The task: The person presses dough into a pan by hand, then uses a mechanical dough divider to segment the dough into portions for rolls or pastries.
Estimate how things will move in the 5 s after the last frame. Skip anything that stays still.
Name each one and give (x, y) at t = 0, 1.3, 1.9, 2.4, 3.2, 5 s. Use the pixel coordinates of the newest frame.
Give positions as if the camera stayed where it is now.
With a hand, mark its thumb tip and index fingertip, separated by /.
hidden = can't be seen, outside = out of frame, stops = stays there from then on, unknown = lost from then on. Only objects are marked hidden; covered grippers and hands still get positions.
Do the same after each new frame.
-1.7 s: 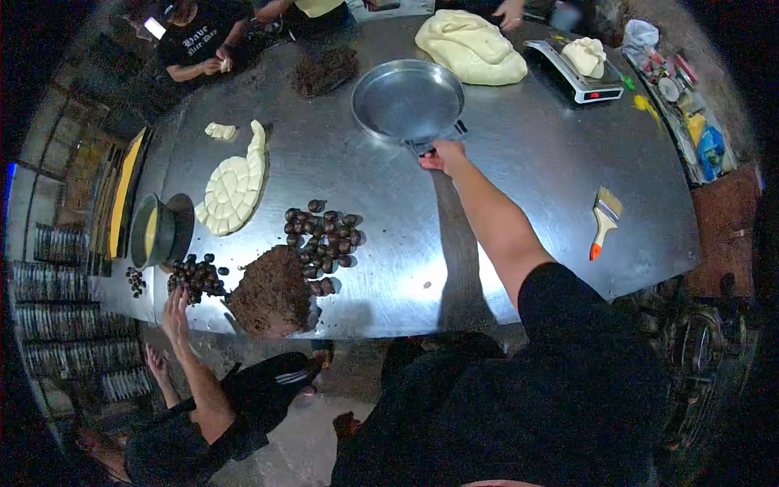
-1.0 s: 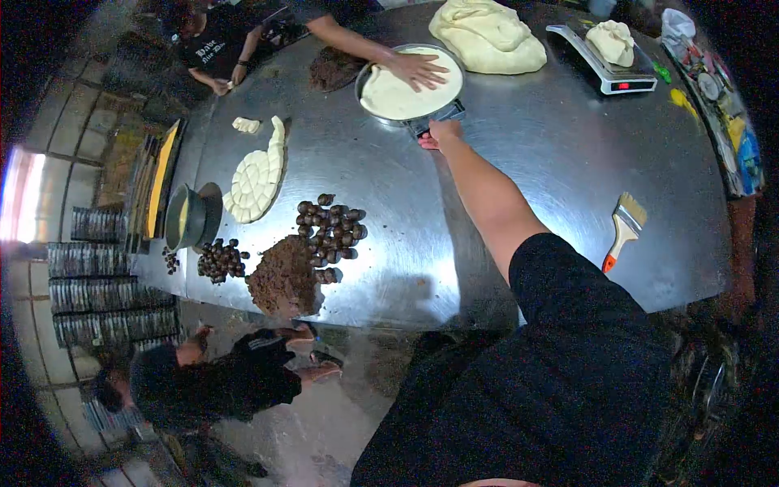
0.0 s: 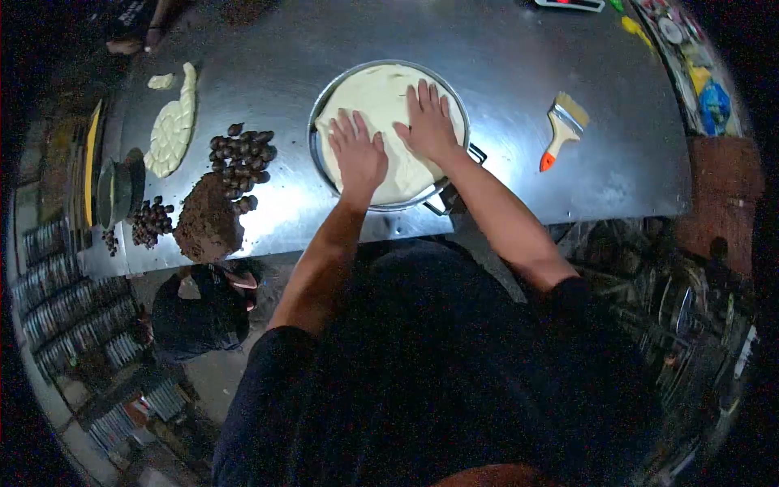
round metal pan with handle: (388, 135) (388, 135) (396, 155) (402, 265) (583, 310) (656, 281)
round slab of dough: (389, 134) (381, 133) (397, 157) (402, 273) (592, 326) hidden
left hand: (381, 135)/(360, 112) (376, 128)/(348, 106) (393, 192)/(369, 173) (334, 305)/(344, 292) (571, 303)/(564, 298) (726, 301)/(730, 284)
right hand: (398, 120)/(408, 85) (396, 121)/(405, 88) (452, 137)/(484, 101) (448, 310)/(487, 289) (609, 355)/(599, 357) unknown

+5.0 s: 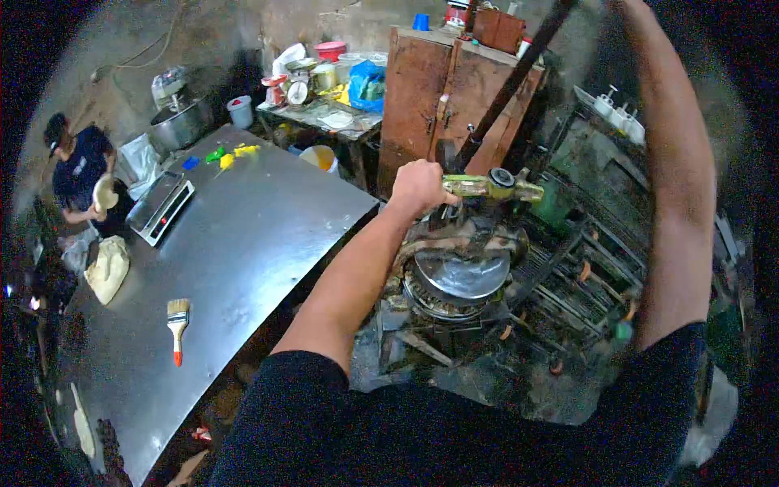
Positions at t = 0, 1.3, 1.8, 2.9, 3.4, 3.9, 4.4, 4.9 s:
round metal pan with handle: (448, 307) (448, 307) (448, 307) (448, 307) (448, 307) (448, 307) (479, 291) (484, 347)
long dark metal divider lever: (516, 80) (568, 287) (521, 295) hidden (509, 91) (524, 122) (527, 103) (527, 103)
yellow-green divider crossbar handle: (493, 186) (518, 189) (506, 192) (508, 169) (508, 169) (518, 181) (515, 176) (520, 188)
left hand: (456, 203)/(430, 184) (473, 161)/(454, 170) (460, 160)/(443, 170) (612, 35)/(584, 19) (560, 21)/(537, 11) (563, 69)/(543, 37) (537, 191)/(532, 184) (459, 355)/(454, 359)
right hand: outside (597, 408)/(607, 388) (541, 414)/(548, 404) (694, 116)/(687, 79) (547, 162)/(552, 154) (558, 228)/(566, 220) (518, 299)/(501, 299) (540, 338)/(537, 337)

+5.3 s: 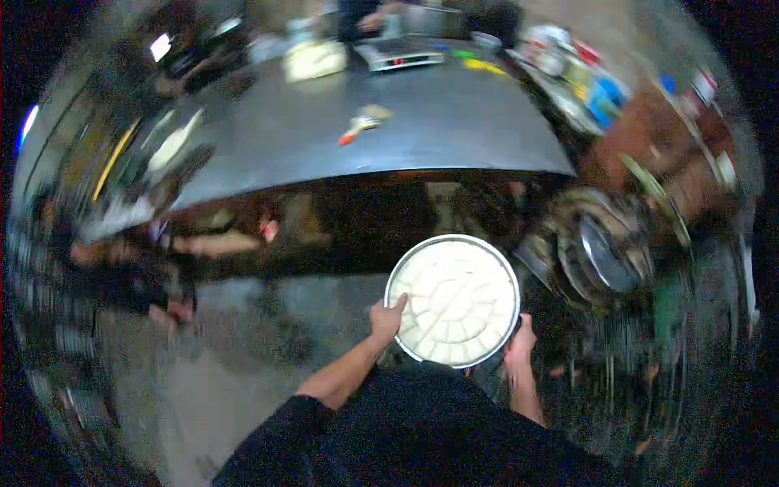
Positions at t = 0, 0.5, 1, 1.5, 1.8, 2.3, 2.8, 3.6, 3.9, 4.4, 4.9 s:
round metal pan with handle: (452, 301) (257, 227) (200, 147) (157, 124) (149, 117) (156, 121) (161, 116) (157, 85) (192, 89) (256, 122) (255, 137)
round slab of dough: (453, 302) (298, 226) (229, 161) (181, 130) (168, 119) (176, 135) (182, 133) (180, 121) stops
left hand: (405, 295)/(397, 300) (189, 267)/(197, 265) (161, 166)/(165, 170) (137, 132)/(132, 135) (134, 111)/(127, 113) (145, 123)/(144, 124) (154, 123)/(155, 122) (153, 119)/(156, 118) (167, 117)/(170, 116) (222, 119)/(220, 115) (222, 120)/(223, 119)
right hand: (525, 308)/(512, 314) (245, 202)/(257, 203) (179, 102)/(183, 103) (129, 106)/(132, 106) (127, 109)/(132, 107) (138, 122)/(142, 118) (147, 118)/(149, 115) (153, 88)/(156, 84) (184, 84)/(190, 82) (277, 94)/(287, 89) (339, 86)/(346, 86)

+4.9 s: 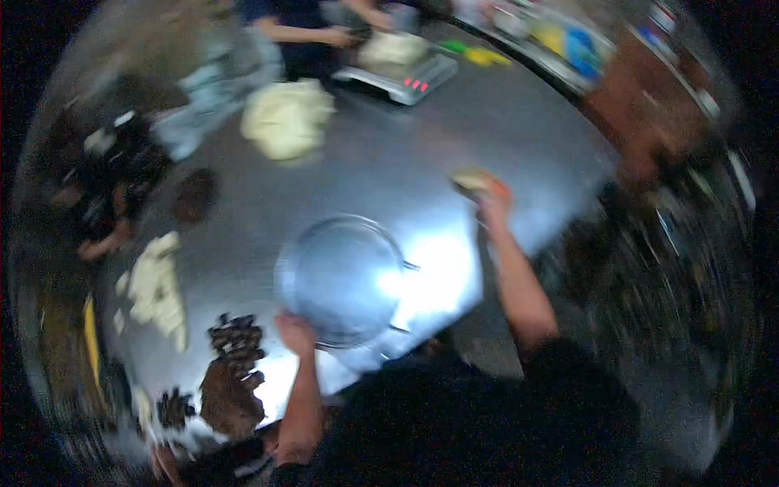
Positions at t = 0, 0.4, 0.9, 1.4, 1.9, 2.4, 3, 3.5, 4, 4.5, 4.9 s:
round metal pan with handle: (341, 280) (330, 285) (324, 283) (339, 281) (322, 259) (234, 209) (222, 198) (221, 196) (231, 207) (303, 280) (333, 307)
round slab of dough: hidden hidden hidden (97, 141) hidden hidden hidden (218, 196) (225, 212) (293, 290) (331, 293)
brush with orange-tipped handle: (482, 186) (350, 295) (379, 241) (390, 233) (450, 196) stops
left hand: (300, 304)/(294, 297) (270, 322)/(268, 316) (270, 318)/(262, 312) (305, 338)/(289, 336) (287, 337)/(285, 329) (266, 442)/(268, 440) (315, 456)/(322, 457) (330, 461)/(337, 462) (289, 435)/(293, 433) (302, 325)/(285, 306) unknown
right hand: (491, 179)/(496, 176) (313, 318)/(315, 310) (337, 277)/(344, 272) (377, 269)/(372, 257) (385, 288)/(391, 290) (270, 230)/(270, 237) (246, 217)/(248, 224) (247, 218)/(249, 224) (260, 232)/(264, 239) (361, 308)/(377, 303) (333, 270)/(331, 250)

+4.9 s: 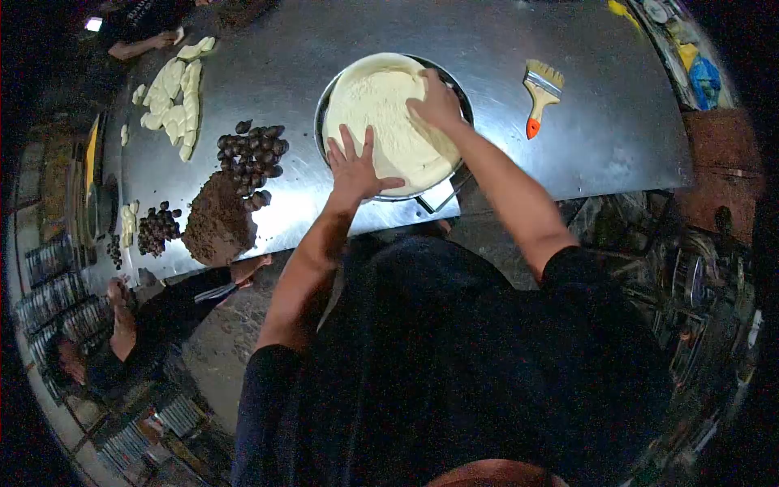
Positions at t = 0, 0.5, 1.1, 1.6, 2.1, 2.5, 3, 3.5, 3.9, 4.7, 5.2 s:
round metal pan with handle: (393, 127) (393, 127) (393, 127) (393, 127) (393, 127) (393, 127) (393, 127) (393, 127) (402, 165) (459, 262) (576, 324)
round slab of dough: (392, 124) (391, 126) (380, 128) (382, 122) (369, 137) (377, 183) (383, 159) (397, 160) (407, 174) (477, 298) (596, 373)
right hand: (410, 97)/(417, 76) (428, 95)/(432, 77) (396, 116)/(410, 80) (378, 95)/(376, 67) (394, 127)/(388, 96) (404, 159)/(393, 127) (417, 150)/(412, 118) (425, 156)/(428, 118) (477, 183)/(509, 153) (517, 333)/(526, 329) (605, 390)/(596, 390)

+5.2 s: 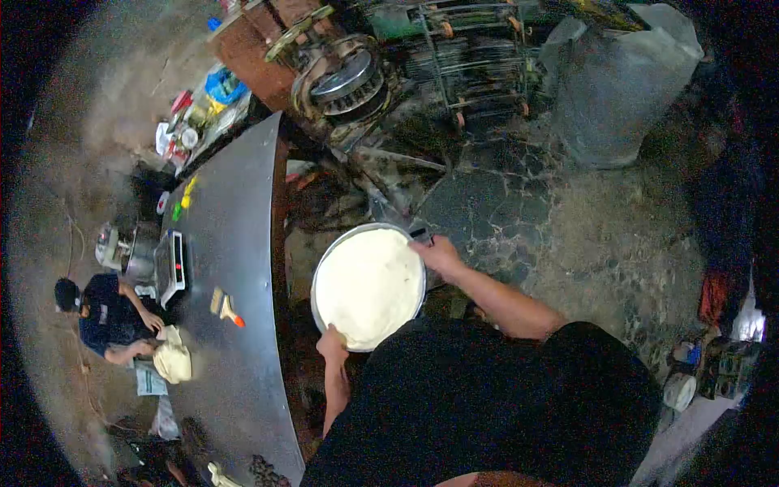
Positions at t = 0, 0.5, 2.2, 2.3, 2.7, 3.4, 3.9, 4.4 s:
round metal pan with handle: (369, 287) (397, 196) (366, 111) stops
round slab of dough: (369, 289) (388, 177) hidden hidden hidden hidden hidden hidden
long dark metal divider lever: hidden (274, 3) hidden outside outside (374, 56) (381, 78) (379, 69)
yellow-green divider crossbar handle: (298, 34) (298, 34) hidden (287, 26) (289, 26) (312, 27) (319, 33) (307, 31)
left hand: (334, 328)/(331, 332) (356, 214)/(353, 217) unknown
right hand: (408, 248)/(423, 253) (430, 134)/(433, 145) unknown

